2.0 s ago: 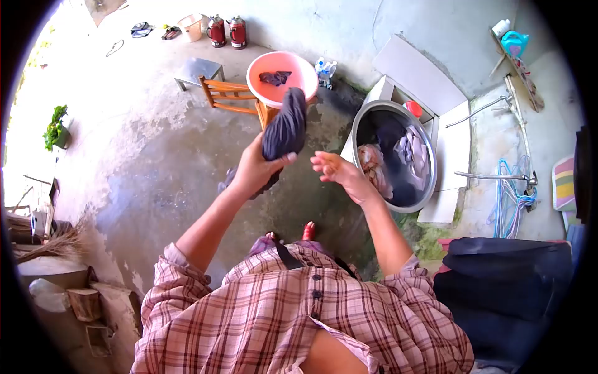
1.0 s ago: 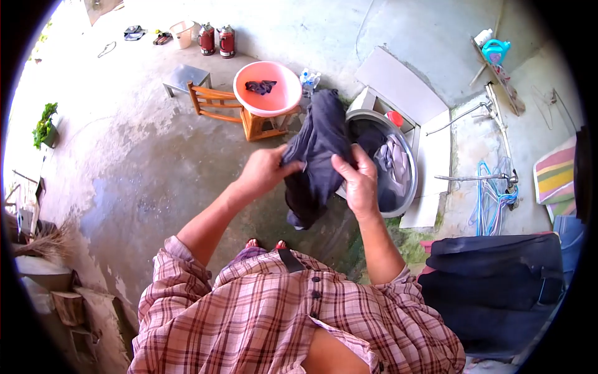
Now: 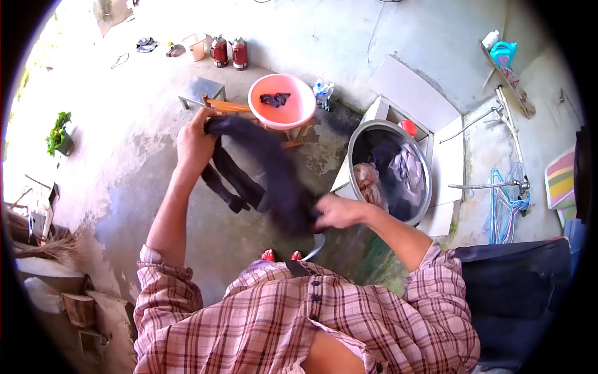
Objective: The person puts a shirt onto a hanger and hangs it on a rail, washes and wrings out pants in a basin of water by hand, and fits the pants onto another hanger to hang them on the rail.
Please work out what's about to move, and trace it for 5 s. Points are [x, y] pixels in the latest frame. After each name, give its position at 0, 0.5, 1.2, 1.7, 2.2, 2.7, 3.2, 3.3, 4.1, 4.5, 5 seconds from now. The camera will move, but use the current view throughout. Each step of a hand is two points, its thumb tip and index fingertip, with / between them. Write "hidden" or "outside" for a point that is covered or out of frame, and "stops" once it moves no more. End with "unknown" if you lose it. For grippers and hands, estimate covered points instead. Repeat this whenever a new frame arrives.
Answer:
dark grey drawstring pants: [271, 173] [290, 144] [307, 168] [309, 154] [311, 170] [369, 156] [368, 174] [364, 166] [360, 166] [360, 172] [410, 194]
left hand: [216, 130]/[215, 117] [213, 141]/[216, 130] [238, 136]/[234, 129] [261, 118]/[254, 109] [267, 121]/[259, 111] [280, 153]/[275, 131] [368, 142]/[366, 136] [355, 132]/[355, 131] [323, 127]/[336, 125] [328, 136]/[335, 132] [403, 170]/[392, 130]
right hand: [330, 198]/[333, 193] [344, 138]/[349, 141] [357, 149]/[365, 149] [368, 153]/[374, 154] [363, 174]/[366, 170] [405, 130]/[395, 127] [395, 130]/[387, 127] [385, 166]/[378, 157] [395, 174]/[384, 166] [387, 174]/[382, 167] [418, 153]/[424, 138]

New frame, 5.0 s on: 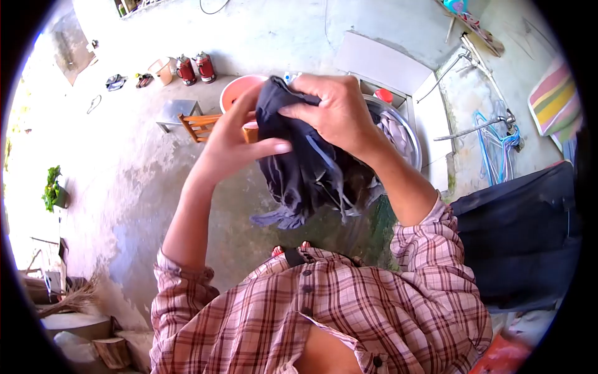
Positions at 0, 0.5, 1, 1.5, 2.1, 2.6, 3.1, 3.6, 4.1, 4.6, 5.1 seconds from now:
dark grey drawstring pants: [304, 164] [258, 144] [251, 149] [268, 171] [264, 190] [247, 148] [248, 181] [257, 144] [262, 166] [263, 165] [300, 167]
left hand: [284, 137]/[265, 97] [258, 89]/[249, 79] [195, 105]/[187, 102] [211, 164]/[208, 159] [210, 175]/[211, 167] [187, 131]/[190, 126] [190, 138]/[190, 133] [191, 147]/[195, 140] [204, 153]/[203, 149] [197, 156]/[197, 140] [227, 184]/[232, 170]
right hand: [287, 109]/[288, 88] [281, 206]/[280, 173] [353, 139]/[343, 133] [349, 156]/[348, 153] [351, 152]/[349, 154] [350, 129]/[350, 130] [353, 119]/[348, 120] [354, 140]/[352, 142] [367, 127]/[364, 127] [375, 119]/[372, 118] [390, 110]/[383, 98]

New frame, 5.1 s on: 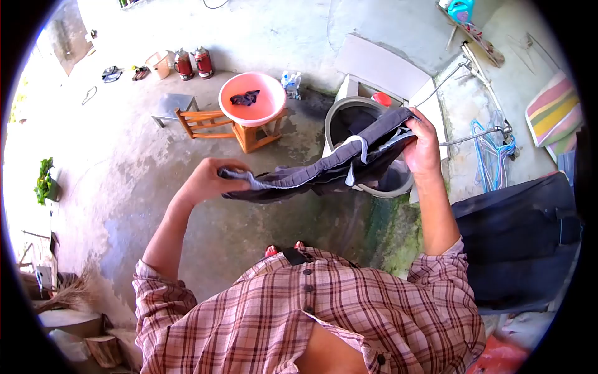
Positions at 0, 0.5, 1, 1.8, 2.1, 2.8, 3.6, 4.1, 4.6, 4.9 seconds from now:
dark grey drawstring pants: [322, 171] [373, 167] [380, 172] [311, 174] [317, 165] [380, 200] [386, 200] [381, 201] [368, 213] [368, 212]
left hand: [244, 186]/[248, 171] [302, 213]/[299, 199] [313, 199]/[326, 172] [280, 153]/[289, 132] [294, 151]/[303, 128] [378, 181]/[385, 167] [383, 169]/[386, 164] [376, 175]/[376, 170] [366, 186]/[365, 181] [368, 187]/[366, 181]
right hand: [409, 120]/[403, 109] [436, 130]/[424, 113] [450, 143]/[439, 128] [355, 221]/[346, 190] [346, 180]/[349, 157] [399, 182]/[402, 174] [505, 202]/[503, 202] [499, 181]/[502, 180] [495, 170]/[495, 174] [500, 170]/[499, 173]

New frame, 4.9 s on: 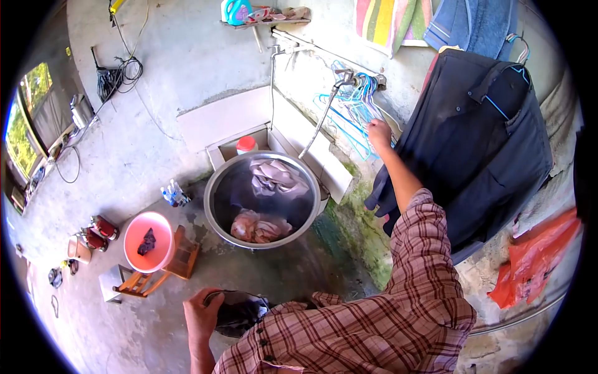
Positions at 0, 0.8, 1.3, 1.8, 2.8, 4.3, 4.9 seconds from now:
dark grey drawstring pants: [239, 312] [240, 307] [233, 306] [189, 297] [165, 319] [182, 327] [179, 300]
teal wire hanger: hidden [366, 113] [369, 110] [352, 222] [175, 335] [183, 310] [181, 258]
left hand: [220, 297]/[218, 292] [220, 295]/[216, 289] [207, 290]/[206, 284] [161, 279]/[154, 275] [153, 308]/[138, 292] [170, 312]/[162, 300] [166, 311]/[152, 301]
right hand: [366, 123]/[369, 126] [367, 133]/[371, 129] [369, 123]/[373, 128] [350, 203]/[354, 197] [174, 300]/[184, 318] [179, 303]/[172, 297] [174, 249]/[171, 246]

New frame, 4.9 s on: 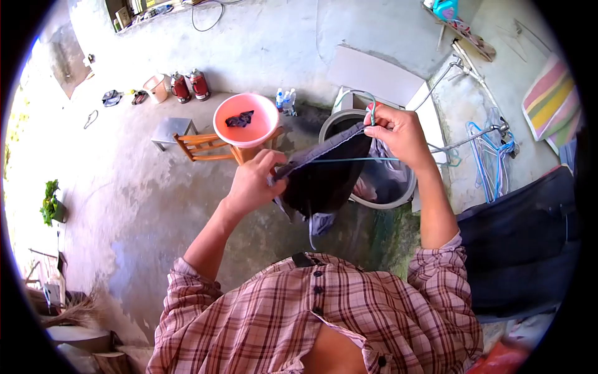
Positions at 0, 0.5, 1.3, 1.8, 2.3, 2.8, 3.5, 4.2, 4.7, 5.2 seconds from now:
dark grey drawstring pants: [322, 178] [325, 157] [295, 152] [305, 160] [339, 173] [345, 167] [341, 156] [376, 132] [402, 118] [407, 126]
teal wire hanger: [369, 145] [372, 139] [353, 129] [324, 132] [333, 145] [342, 132] [356, 132] [438, 91] [479, 75] [501, 63]
left hand: [283, 179]/[281, 160] [317, 134]/[300, 130] [289, 130]/[273, 132] [258, 130]/[246, 131] [267, 128]/[268, 121] [277, 119]/[278, 109] [300, 112]/[296, 104] [277, 174]/[283, 150] [295, 172]/[288, 167] [276, 211]/[272, 210]
right hand: [370, 134]/[371, 130] [373, 107]/[380, 89] [298, 166]/[314, 155] [387, 156]/[384, 153] [429, 140]/[434, 143] [415, 174]/[420, 175] [367, 124]/[369, 91] [472, 67]/[464, 68] [523, 55]/[515, 44] [537, 48]/[529, 38]

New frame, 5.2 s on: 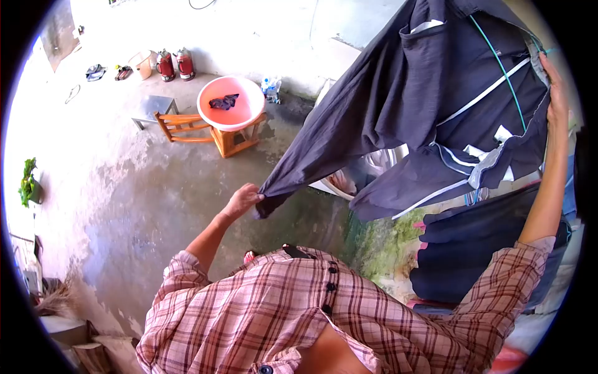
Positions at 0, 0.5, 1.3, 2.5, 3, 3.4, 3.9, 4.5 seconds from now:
dark grey drawstring pants: [420, 108] [422, 107] [416, 98] [387, 112] [346, 89] [306, 80] [390, 138] [509, 205]
teal wire hanger: [509, 65] [518, 63] [499, 56] [400, 65] [402, 17] outside [391, 87] [518, 181]
left hand: [262, 193]/[257, 193] [246, 208]/[245, 204] [199, 180]/[198, 183] [404, 9]/outside outside outside [375, 51]/[361, 35] [504, 154]/[516, 122]
right hand: [545, 58]/[538, 49] [549, 54]/[542, 46] [531, 42]/[523, 36] [459, 101]/[453, 93] [360, 184]/[365, 163] [355, 213]/[359, 214] [431, 199]/[432, 193] [535, 205]/[539, 206]

